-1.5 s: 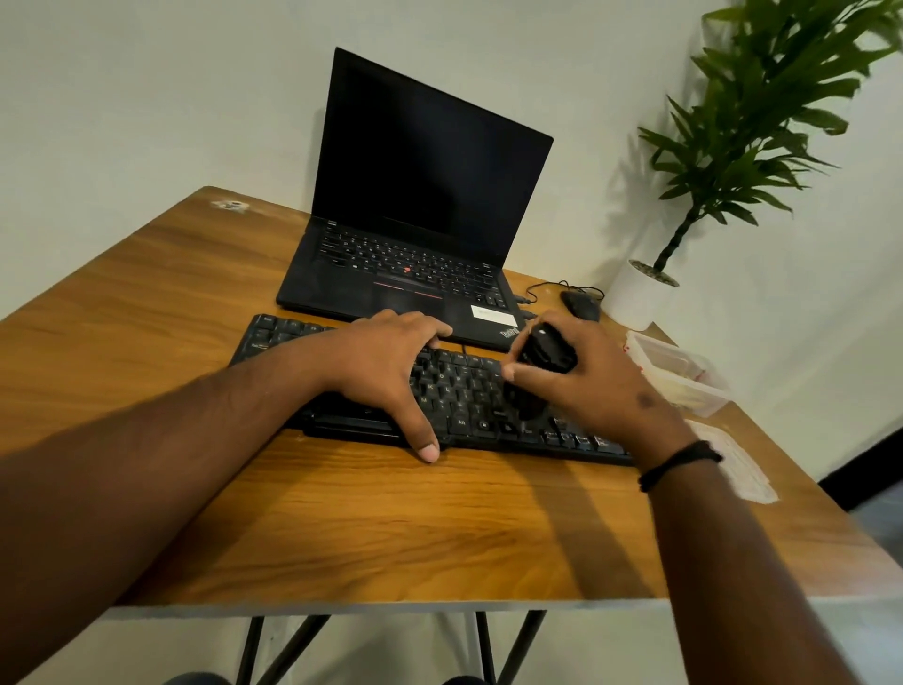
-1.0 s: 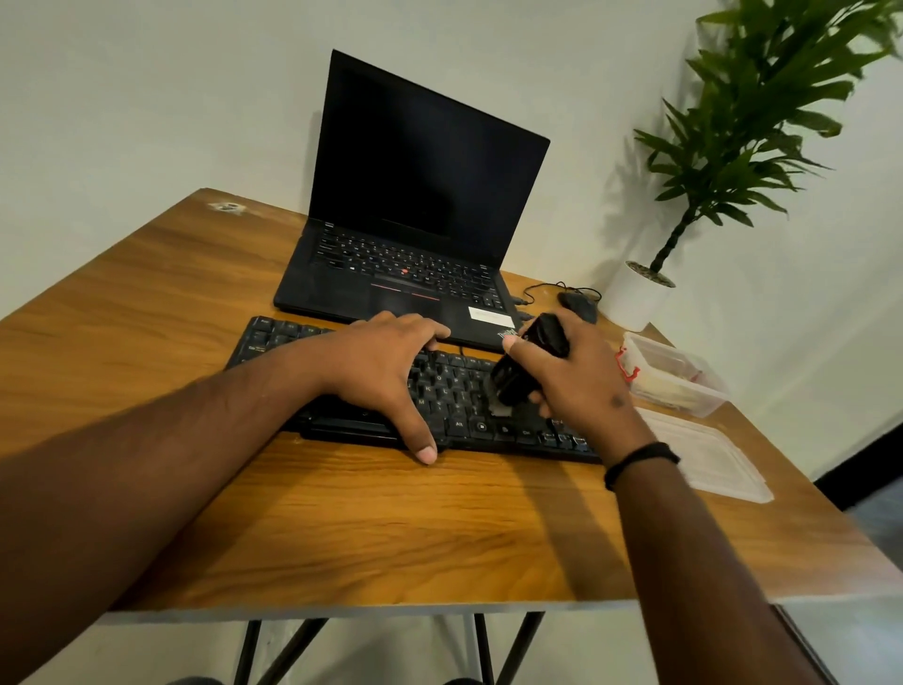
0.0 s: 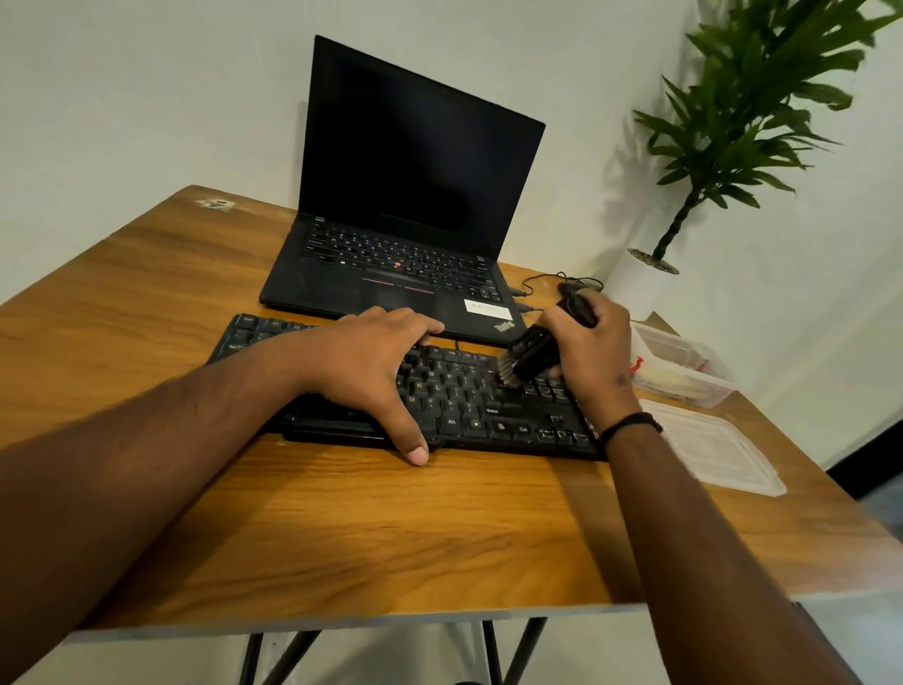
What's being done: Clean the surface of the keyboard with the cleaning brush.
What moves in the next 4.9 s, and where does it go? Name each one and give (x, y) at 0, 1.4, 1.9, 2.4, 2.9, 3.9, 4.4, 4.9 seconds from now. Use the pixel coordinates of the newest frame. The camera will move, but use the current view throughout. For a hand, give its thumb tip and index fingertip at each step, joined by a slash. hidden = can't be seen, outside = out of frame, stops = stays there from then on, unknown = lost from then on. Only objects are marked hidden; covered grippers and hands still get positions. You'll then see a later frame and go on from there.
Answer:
black cleaning brush: (545, 340) (555, 339) (549, 342) (559, 347) (567, 331) (550, 340) (573, 350) (566, 333)
left hand: (423, 456)/(448, 323) (535, 447)/(498, 360) (534, 446)/(498, 359) (532, 447)/(497, 361) (534, 446)/(500, 357) (535, 445)/(500, 361) stops
right hand: (537, 312)/(547, 317) (530, 318)/(553, 339) (520, 319)/(545, 342) (532, 319)/(554, 341) (540, 310)/(563, 335) (523, 337)/(544, 321) (552, 321)/(582, 306) (546, 316)/(575, 295)

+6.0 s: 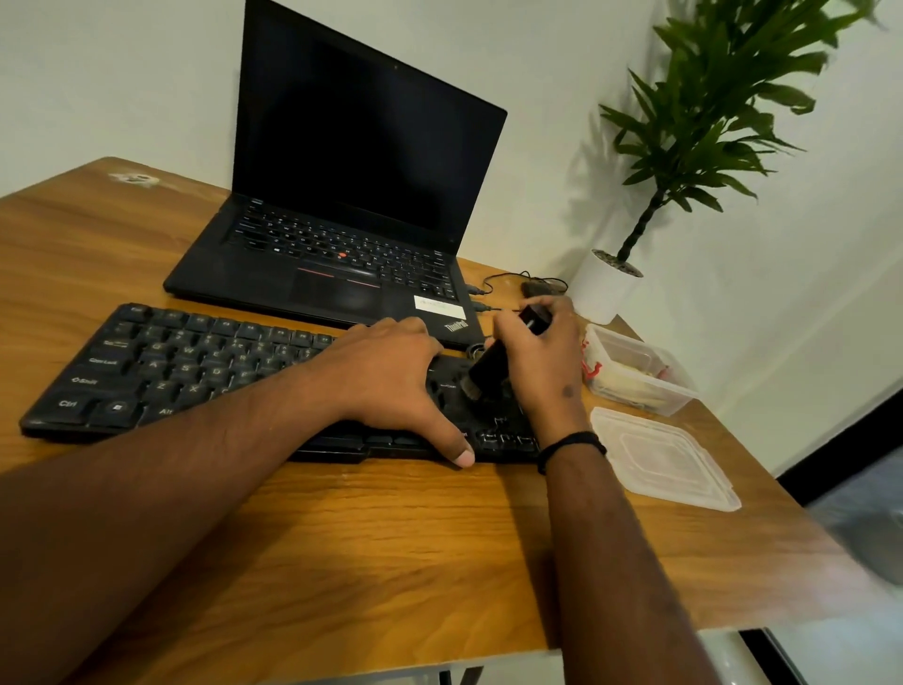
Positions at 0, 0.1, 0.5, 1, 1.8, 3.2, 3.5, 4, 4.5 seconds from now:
black cleaning brush: (505, 353) (510, 355) (506, 350) (516, 359) (514, 340) (510, 370) (522, 375) (528, 393) (516, 387)
right hand: (494, 315)/(518, 299) (500, 316)/(510, 313) (494, 316)/(502, 307) (498, 318)/(511, 340) (495, 302)/(510, 337) (486, 322)/(499, 353) (503, 331)/(516, 368) (508, 350)/(518, 378) (501, 338)/(505, 363)

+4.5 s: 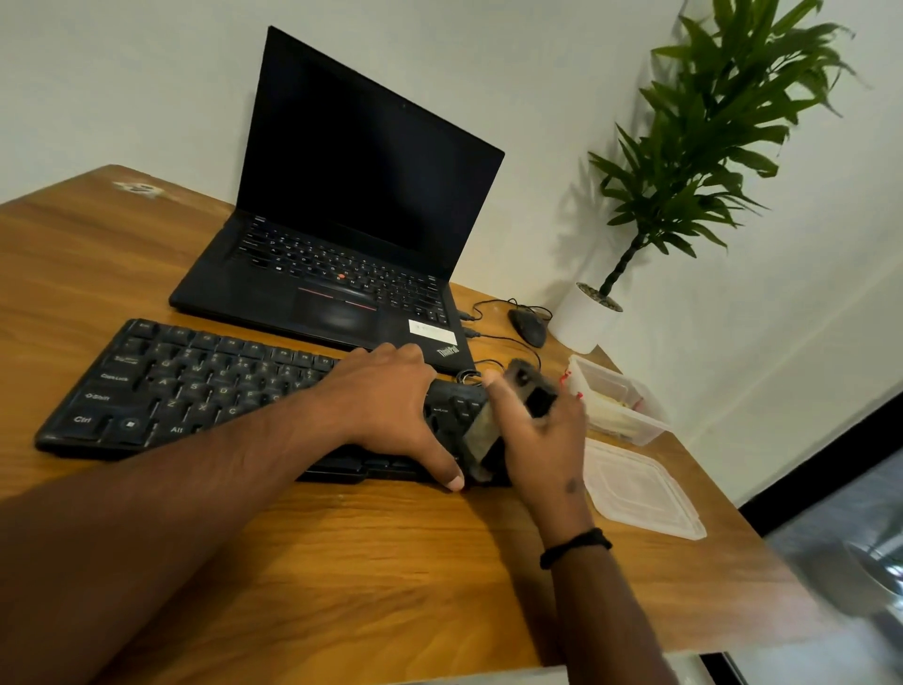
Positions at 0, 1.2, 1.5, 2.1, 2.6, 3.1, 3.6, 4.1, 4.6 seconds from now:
black cleaning brush: (505, 417) (508, 417) (485, 414) (535, 424) (497, 415) (533, 392) (576, 374) (567, 369) (532, 366)
left hand: (465, 488)/(435, 395) (465, 488)/(439, 390) (465, 489)/(439, 390) (465, 488)/(435, 388) (471, 487)/(436, 397) (474, 488)/(436, 399) (496, 496)/(468, 375) (540, 473)/(484, 379) (525, 490)/(470, 403)
right hand: (494, 369)/(497, 393) (496, 374)/(500, 405) (461, 376)/(471, 405) (532, 368)/(560, 375) (478, 383)/(525, 363) (510, 367)/(555, 349) (580, 350)/(590, 356) (533, 348)/(559, 351) (519, 353)/(533, 356)

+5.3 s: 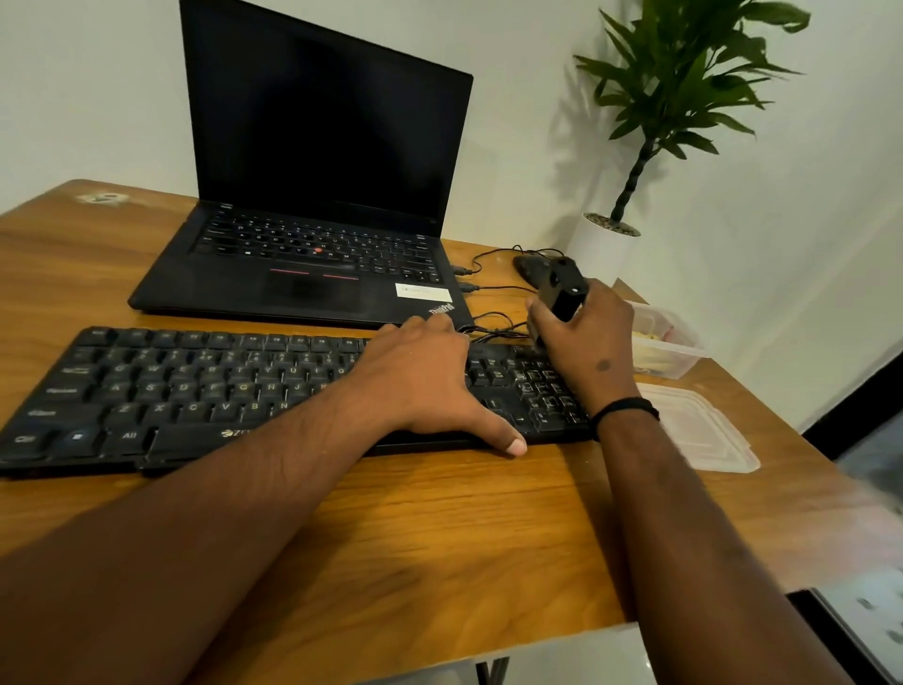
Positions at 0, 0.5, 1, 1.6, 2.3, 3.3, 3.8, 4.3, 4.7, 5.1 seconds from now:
black cleaning brush: (556, 302) (570, 302) (562, 295) (522, 314) (568, 313) (582, 313) (580, 315) (581, 316) (579, 314) (560, 312)
right hand: (530, 293)/(548, 304) (546, 298)/(561, 301) (544, 283)/(566, 276) (507, 289)/(528, 300) (545, 294)/(562, 313) (568, 291)/(582, 311) (568, 289)/(582, 313) (572, 289)/(578, 314) (566, 287)/(578, 307) (548, 286)/(557, 305)

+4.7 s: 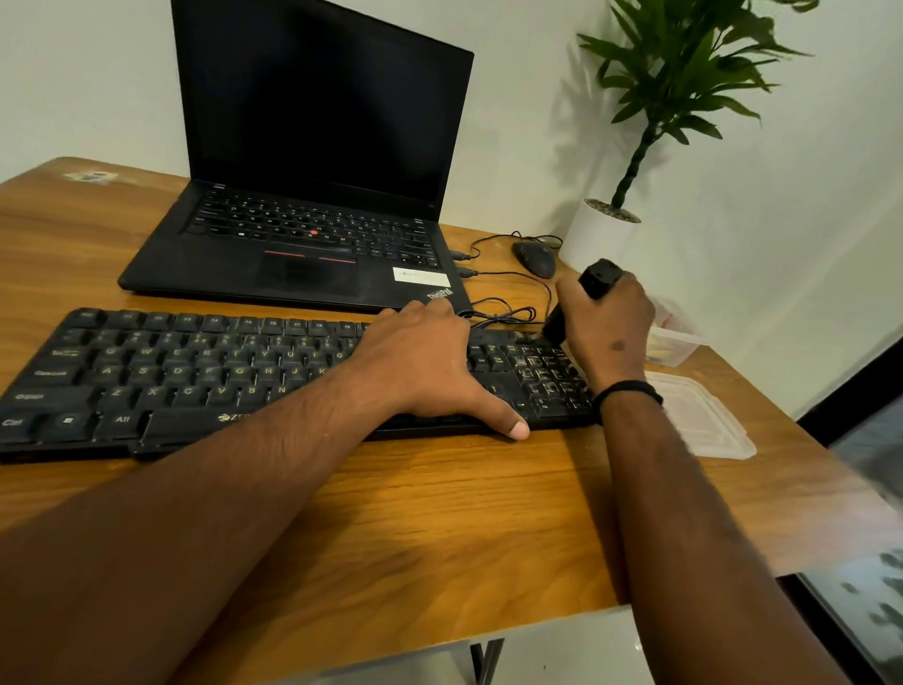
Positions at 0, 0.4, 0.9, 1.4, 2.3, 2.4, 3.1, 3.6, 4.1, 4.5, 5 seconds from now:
black cleaning brush: (578, 299) (560, 297) (579, 298) (544, 297) (533, 295) (533, 294) (572, 298) (613, 295) (550, 299) (547, 319) (552, 324)
right hand: (566, 271)/(578, 293) (548, 271)/(557, 290) (567, 275)/(577, 295) (534, 269)/(535, 289) (524, 269)/(527, 291) (526, 268)/(527, 290) (566, 269)/(566, 287) (608, 269)/(614, 293) (536, 262)/(549, 287) (523, 287)/(538, 306) (520, 292)/(538, 309)

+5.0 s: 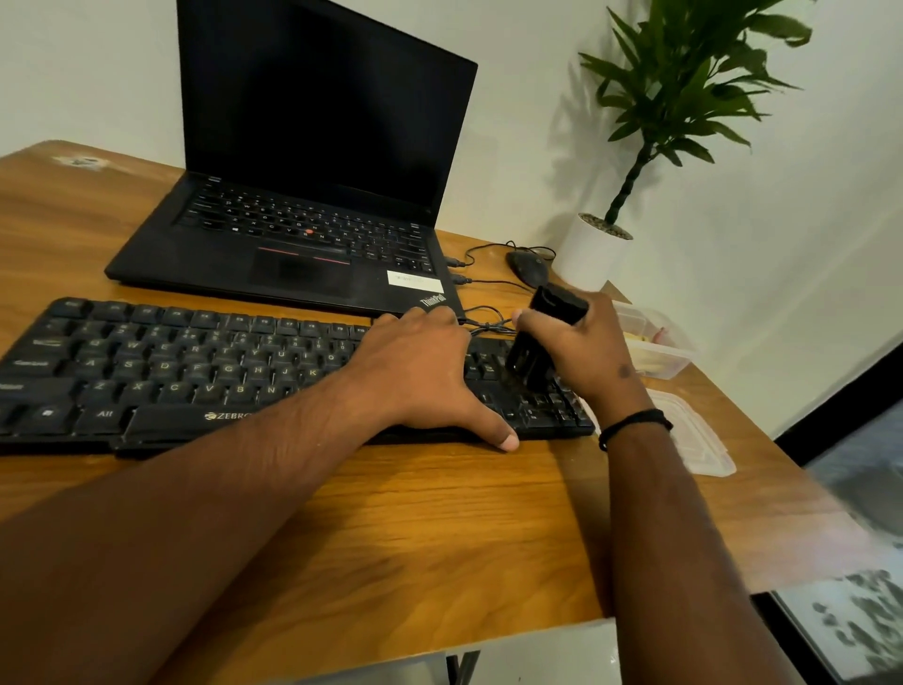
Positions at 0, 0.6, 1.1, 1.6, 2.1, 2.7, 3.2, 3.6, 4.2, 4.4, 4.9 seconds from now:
black cleaning brush: (543, 336) (557, 330) (572, 340) (581, 340) (599, 352) (579, 368) (557, 378) (555, 346) (599, 377) (579, 383) (622, 390)
left hand: (522, 446)/(465, 352) (523, 444)/(464, 350) (523, 445)/(463, 353) (522, 445)/(464, 350) (523, 449)/(466, 350) (527, 450)/(466, 356) (528, 451)/(471, 360) (537, 451)/(483, 356) (538, 455)/(477, 339) (530, 452)/(476, 338) (526, 452)/(475, 340)
right hand: (514, 302)/(530, 320) (534, 299)/(547, 316) (547, 297)/(561, 318) (549, 300)/(565, 315) (573, 318)/(586, 344) (544, 326)/(558, 342) (528, 335)/(540, 341) (541, 327)/(559, 328) (585, 344)/(603, 371) (571, 353)/(584, 368) (613, 362)/(615, 371)

